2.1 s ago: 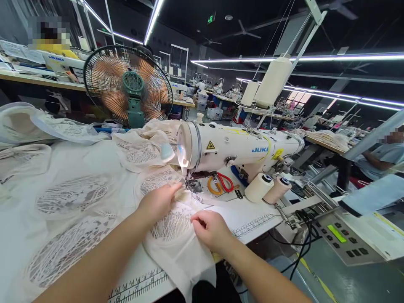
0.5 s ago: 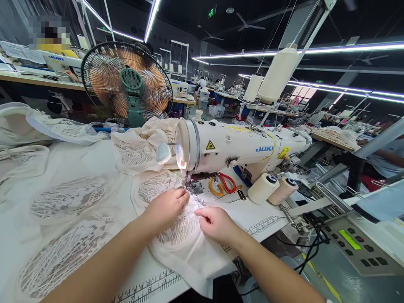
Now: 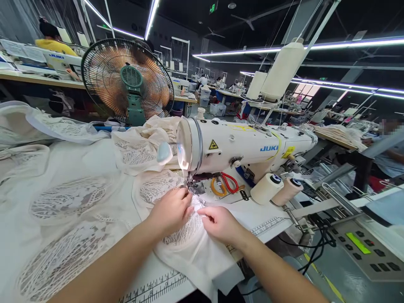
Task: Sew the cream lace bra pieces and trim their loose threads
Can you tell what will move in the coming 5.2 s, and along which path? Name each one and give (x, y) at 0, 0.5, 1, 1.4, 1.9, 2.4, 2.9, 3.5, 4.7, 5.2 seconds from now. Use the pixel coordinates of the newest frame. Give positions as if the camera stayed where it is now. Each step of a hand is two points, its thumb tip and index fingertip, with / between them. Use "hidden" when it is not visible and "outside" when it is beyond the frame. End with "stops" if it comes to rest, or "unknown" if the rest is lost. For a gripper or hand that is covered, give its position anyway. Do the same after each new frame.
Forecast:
cream lace bra piece: (174, 215) (176, 213) (173, 209) (173, 205) (172, 196) (171, 188) (171, 184) (172, 183) (167, 181) (165, 177)
left hand: (191, 207)/(190, 204) (192, 208)/(190, 205) (185, 203)/(188, 198) (181, 203)/(176, 193) (171, 216)/(164, 186) (166, 205)/(160, 179) (164, 197)/(158, 175) (184, 197)/(184, 193) (184, 229)/(186, 199) (178, 210)/(181, 187)
right hand: (207, 220)/(205, 229) (207, 219)/(204, 227) (206, 221)/(201, 227) (206, 218)/(198, 219) (201, 215)/(194, 204) (194, 213)/(190, 195) (196, 214)/(192, 200) (209, 228)/(208, 228) (213, 259)/(204, 243) (208, 250)/(200, 236)

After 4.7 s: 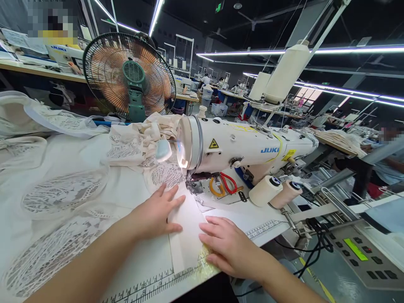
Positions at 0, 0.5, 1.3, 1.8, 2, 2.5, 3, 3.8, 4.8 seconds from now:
cream lace bra piece: (165, 178) (163, 175) (164, 172) (165, 173) (165, 173) (165, 172) (163, 172) (150, 166) (144, 159)
left hand: (180, 228)/(183, 198) (175, 209)/(179, 185) (178, 196)/(181, 196) (183, 214)/(185, 209) (181, 216)/(186, 208) (182, 214)/(184, 199) (180, 210)/(184, 200) (165, 192)/(175, 186) (173, 182)/(171, 174)
right hand: (208, 260)/(200, 244) (203, 250)/(196, 236) (193, 235)/(191, 223) (192, 234)/(191, 222) (192, 235)/(193, 224) (186, 223)/(187, 209) (189, 226)/(187, 211) (191, 226)/(187, 212) (197, 230)/(189, 221)

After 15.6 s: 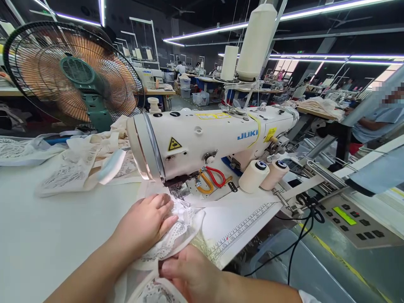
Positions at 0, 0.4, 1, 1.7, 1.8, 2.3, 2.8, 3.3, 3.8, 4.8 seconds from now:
cream lace bra piece: (155, 265) (152, 256) (137, 249) (145, 258) (146, 257) (145, 250) (143, 245) (141, 244) (131, 250) (152, 232)
left hand: (175, 215)/(173, 206) (170, 212)/(167, 197) (153, 218)/(163, 204) (172, 239)/(177, 239) (171, 237)/(178, 237) (164, 226)/(176, 223) (156, 214)/(171, 209) (157, 206)/(164, 201) (153, 228)/(148, 235) (147, 225)/(164, 207)
right hand: (159, 276)/(142, 259) (156, 265)/(137, 262) (194, 215)/(181, 208) (187, 223)/(192, 227) (186, 221)/(191, 226) (181, 213)/(185, 217) (185, 214)/(180, 214) (185, 215)/(178, 215) (193, 236)/(186, 219) (184, 228)/(175, 217)

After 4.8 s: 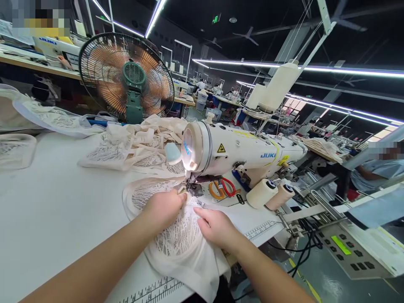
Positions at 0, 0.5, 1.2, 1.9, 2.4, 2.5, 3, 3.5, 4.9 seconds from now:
cream lace bra piece: (172, 217) (171, 216) (169, 211) (170, 215) (169, 214) (168, 213) (174, 209) (172, 199) (170, 186)
left hand: (169, 209)/(183, 199) (172, 206)/(183, 197) (169, 196)/(180, 193) (189, 210)/(187, 201) (185, 207)/(184, 199) (183, 203)/(180, 200) (175, 234)/(178, 198) (166, 209)/(167, 183) (162, 194)/(163, 169)
right hand: (200, 220)/(191, 209) (199, 217)/(190, 208) (198, 216)/(191, 204) (196, 217)/(192, 212) (196, 214)/(193, 209) (199, 214)/(196, 214) (204, 221)/(195, 217) (199, 210)/(189, 201) (203, 216)/(198, 215)

